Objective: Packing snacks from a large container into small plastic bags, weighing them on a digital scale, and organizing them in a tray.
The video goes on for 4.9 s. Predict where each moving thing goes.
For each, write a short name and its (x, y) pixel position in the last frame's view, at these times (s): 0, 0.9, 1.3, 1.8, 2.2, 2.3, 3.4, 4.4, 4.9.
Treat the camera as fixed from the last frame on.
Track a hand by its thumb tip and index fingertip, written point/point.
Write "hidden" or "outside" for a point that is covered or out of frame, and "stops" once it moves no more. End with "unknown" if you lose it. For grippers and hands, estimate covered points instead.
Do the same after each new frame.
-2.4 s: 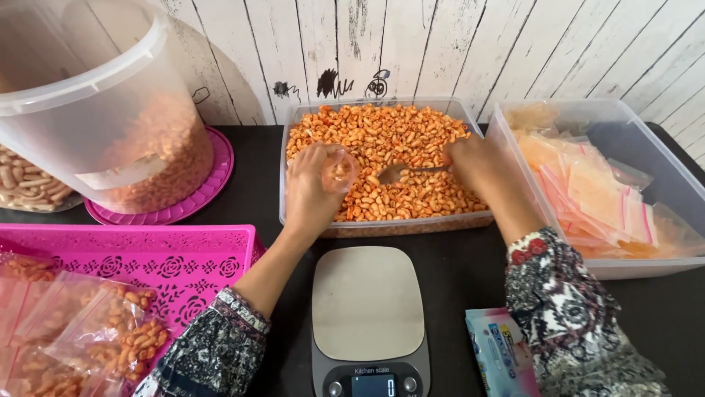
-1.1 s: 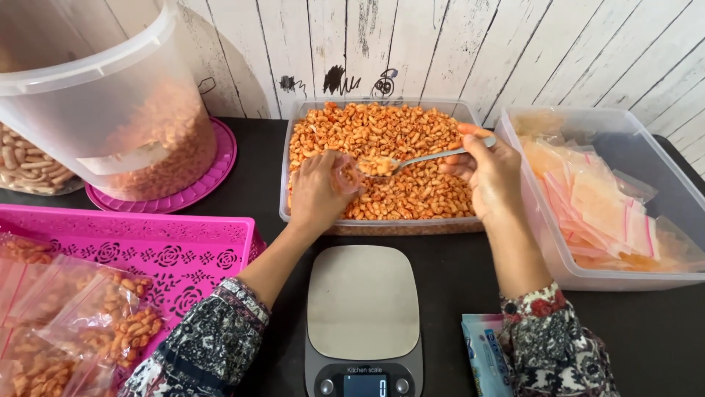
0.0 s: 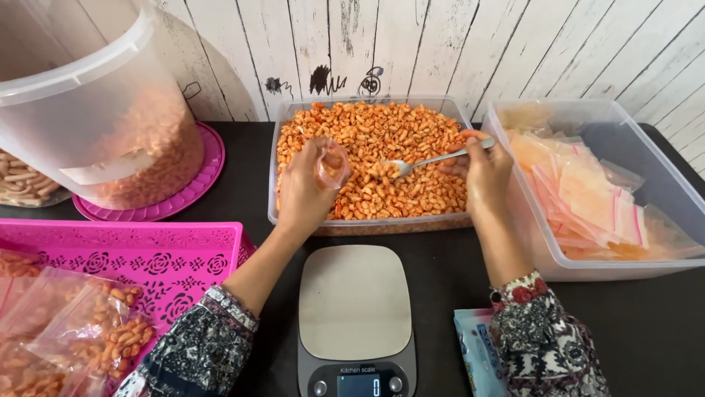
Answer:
metal spoon: (432, 160) (431, 137) (451, 160) (418, 167) stops
small clear zip bag: (333, 168) (348, 175) (325, 180) (341, 184) (359, 192) (360, 191) (359, 318) stops
left hand: (353, 170)/(337, 148) (369, 186)/(357, 154) (327, 154)/(349, 152) (356, 170)/(350, 149) (370, 173)/(361, 138) (372, 171)/(364, 139) (341, 310)/(349, 266) (336, 293)/(331, 259) (338, 294)/(337, 258)
right hand: (476, 140)/(468, 133) (477, 111)/(467, 89) (486, 130)/(511, 99) (462, 135)/(500, 82) (368, 195)/(366, 183) (367, 190)/(366, 180) (380, 293)/(376, 275) (396, 263)/(394, 247) (374, 258)/(372, 242)

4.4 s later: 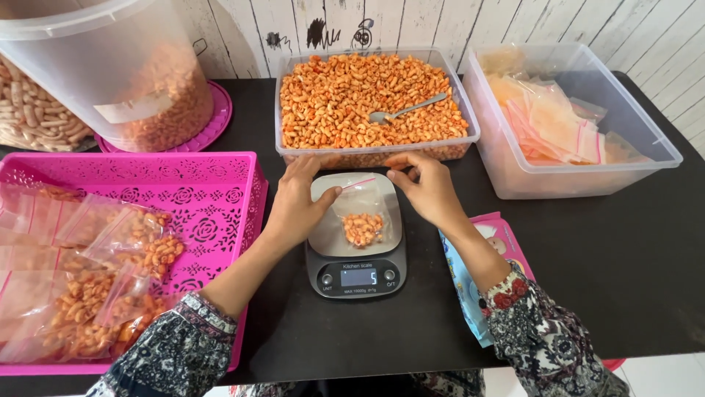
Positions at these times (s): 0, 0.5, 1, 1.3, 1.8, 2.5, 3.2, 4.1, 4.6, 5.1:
small clear zip bag: (360, 215) (360, 215) (360, 215) (357, 214) (344, 206) (153, 232) (97, 281) hidden hidden hidden
left hand: (341, 190)/(336, 163) (343, 191)/(341, 161) (336, 194)/(333, 163) (334, 193)/(331, 163) (333, 181)/(330, 175) (136, 221)/(137, 216) (91, 281)/(62, 237) (511, 139)/(518, 114) (539, 136)/(535, 129) (539, 131)/(557, 98)
right hand: (391, 174)/(389, 162) (372, 172)/(370, 159) (367, 179)/(369, 161) (354, 185)/(351, 165) (334, 184)/(333, 170) (148, 191)/(150, 190) (139, 273)/(111, 254) (563, 121)/(558, 108) (559, 140)/(555, 136) (570, 121)/(568, 123)

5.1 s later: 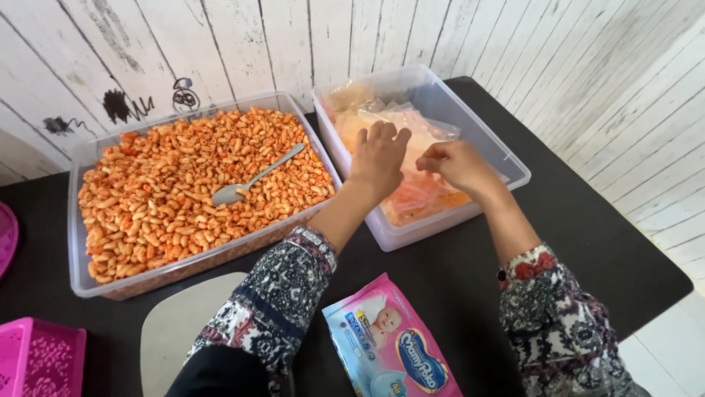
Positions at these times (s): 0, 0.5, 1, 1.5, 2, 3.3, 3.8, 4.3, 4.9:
small clear zip bag: hidden hidden hidden (391, 115) (361, 107) (184, 175) (180, 197) (179, 190) (158, 196)
left hand: (399, 173)/(404, 137) (401, 173)/(400, 159) (405, 169)/(401, 159) (422, 121)/(416, 128) (387, 106)/(382, 112) (178, 197)/(176, 195) (178, 202)/(171, 210) (183, 219)/(151, 151) (185, 193)/(150, 174)
right hand: (419, 165)/(420, 165) (424, 186)/(419, 183) (425, 190)/(419, 191) (414, 195)/(410, 198) (417, 160)/(438, 129) (170, 209)/(180, 200) (197, 191)/(189, 202) (199, 176)/(176, 173) (177, 174)/(160, 173)

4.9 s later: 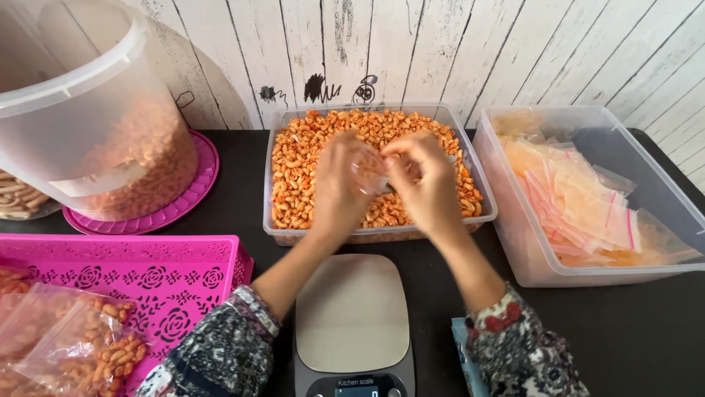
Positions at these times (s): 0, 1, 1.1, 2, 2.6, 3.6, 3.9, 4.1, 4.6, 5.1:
metal spoon: hidden (453, 149) (472, 138) (411, 157) (466, 139) (386, 162) (457, 121) (467, 132) (441, 165) (443, 174)
small clear zip bag: (369, 171) (347, 173) (354, 176) (364, 174) (357, 164) (359, 176) (353, 163) (340, 176) (341, 177) (366, 201)
left hand: (383, 174)/(370, 151) (354, 172)/(350, 166) (359, 184)/(355, 167) (380, 194)/(363, 167) (388, 173)/(361, 150) (376, 186)/(363, 169) (382, 168)/(368, 142) (341, 142)/(349, 123) (341, 160)/(369, 127) (370, 177)/(399, 135)
right hand: (393, 157)/(384, 153) (482, 118)/(472, 118) (494, 111)/(487, 110) (432, 135)/(432, 124) (494, 110)/(486, 109) (397, 151)/(388, 137) (502, 107)/(494, 90) (500, 108)/(497, 98) (457, 150)/(483, 124) (375, 180)/(373, 176)

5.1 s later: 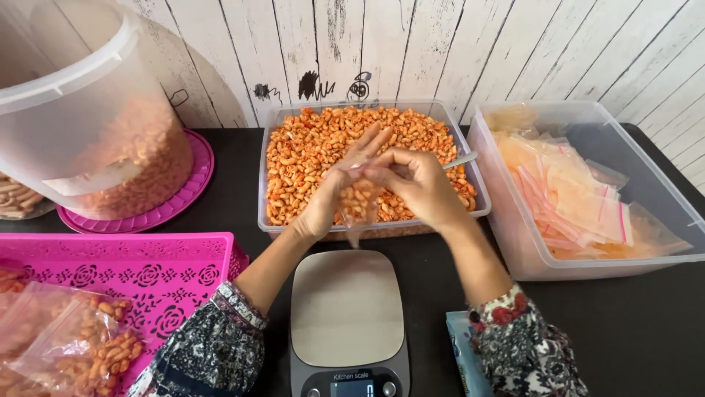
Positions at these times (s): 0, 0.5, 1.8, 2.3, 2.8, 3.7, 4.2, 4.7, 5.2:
small clear zip bag: (358, 198) (367, 181) (352, 278) (346, 329) (344, 323) (344, 323) (336, 311) (219, 322) (73, 372)
left hand: (362, 174)/(391, 132) (371, 160)/(380, 161) (346, 263)/(350, 239) (329, 312)/(337, 294) (322, 297)/(320, 251) (322, 303)/(324, 257) (318, 288)/(319, 275) (181, 317)/(199, 301) outside/(7, 368)
right hand: (367, 177)/(365, 173) (383, 149)/(388, 155) (365, 252)/(359, 237) (360, 303)/(356, 286) (382, 275)/(386, 251) (366, 264)/(363, 245) (334, 277)/(330, 259) (215, 281)/(219, 263) (24, 339)/(10, 341)

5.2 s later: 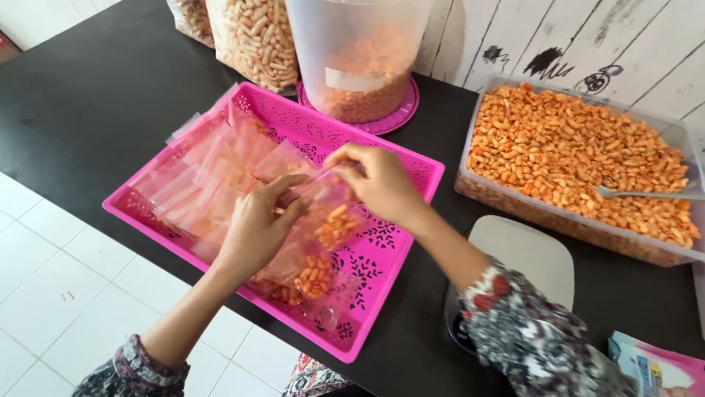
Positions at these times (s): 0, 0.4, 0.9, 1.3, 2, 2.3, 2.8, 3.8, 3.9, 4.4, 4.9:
small clear zip bag: (328, 210) (308, 197) (308, 197) (308, 197) (308, 197) (308, 197) (308, 197) (308, 197) (308, 197) (308, 197) hidden
small clear zip bag: hidden hidden hidden hidden hidden outside outside (599, 134) (593, 128) (610, 135) (636, 171)
left hand: (312, 201)/(314, 183) (290, 206)/(285, 168) (544, 242)/(566, 209) outside outside outside outside (591, 143)/(586, 140) (597, 145)/(590, 142) (635, 150)/(621, 151) (648, 180)/(629, 178)
right hand: (335, 169)/(325, 166) (331, 200)/(321, 178) (597, 239)/(583, 215) outside outside outside outside (652, 145)/(658, 136) (607, 150)/(616, 131) (628, 149)/(631, 142) outside

